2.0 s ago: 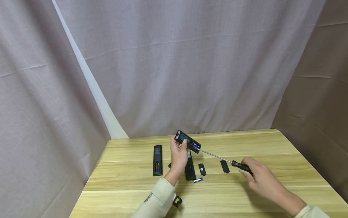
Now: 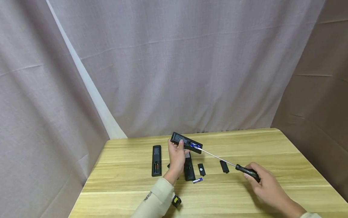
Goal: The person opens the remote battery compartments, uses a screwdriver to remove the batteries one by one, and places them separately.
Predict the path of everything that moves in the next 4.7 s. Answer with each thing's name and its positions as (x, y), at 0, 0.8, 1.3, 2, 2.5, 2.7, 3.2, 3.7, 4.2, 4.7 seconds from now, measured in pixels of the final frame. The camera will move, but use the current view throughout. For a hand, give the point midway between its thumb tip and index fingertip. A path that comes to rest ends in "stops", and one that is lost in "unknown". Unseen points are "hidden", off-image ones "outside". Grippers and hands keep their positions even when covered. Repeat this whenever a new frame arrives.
blue and white battery: (196, 147) (203, 155) (226, 176) stops

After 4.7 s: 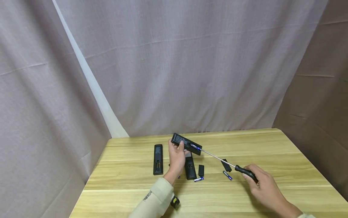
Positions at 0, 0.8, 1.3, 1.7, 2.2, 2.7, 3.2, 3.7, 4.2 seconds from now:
black-handled screwdriver: (232, 165) (233, 166) (233, 167) (234, 170) (239, 169) (245, 169) (245, 167) (242, 165) hidden
blue and white battery: (196, 147) (196, 147) (197, 148) (199, 151) (203, 152) (208, 154) (216, 167) stops
right hand: (247, 172) (249, 173) (249, 174) (250, 177) (255, 177) (260, 176) (261, 174) (258, 171) unknown

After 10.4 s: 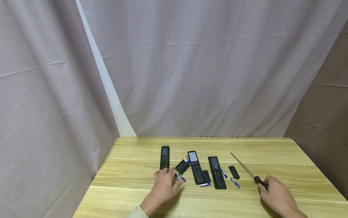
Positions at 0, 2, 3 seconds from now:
black-handled screwdriver: (252, 176) hidden (266, 168)

